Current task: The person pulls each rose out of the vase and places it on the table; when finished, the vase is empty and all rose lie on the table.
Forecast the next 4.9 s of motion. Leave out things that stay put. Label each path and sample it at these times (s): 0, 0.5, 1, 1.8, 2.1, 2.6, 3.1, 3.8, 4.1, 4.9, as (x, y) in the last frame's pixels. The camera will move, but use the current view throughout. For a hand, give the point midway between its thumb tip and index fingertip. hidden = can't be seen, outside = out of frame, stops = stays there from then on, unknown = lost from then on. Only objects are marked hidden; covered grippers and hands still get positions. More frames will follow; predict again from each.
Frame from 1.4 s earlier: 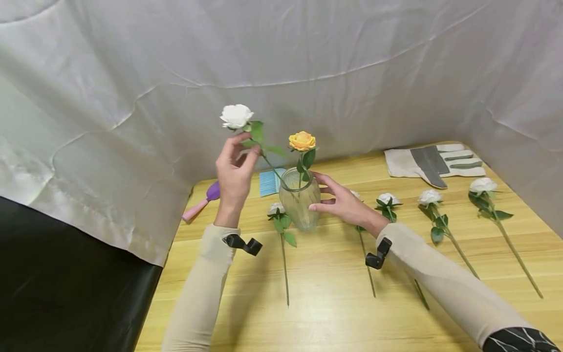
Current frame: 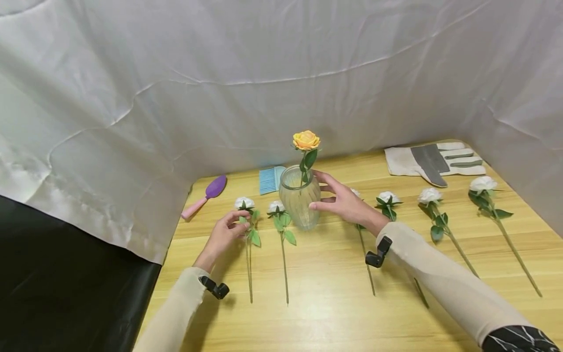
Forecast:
yellow rose: (305, 163) (305, 163) (305, 163) (305, 163) (305, 163) (305, 164) (271, 136) (193, 155) (191, 191) (216, 234)
left hand: (250, 218) (249, 219) (247, 218) (268, 170) (292, 167) (310, 164) (271, 129) (196, 148) (192, 181) (217, 221)

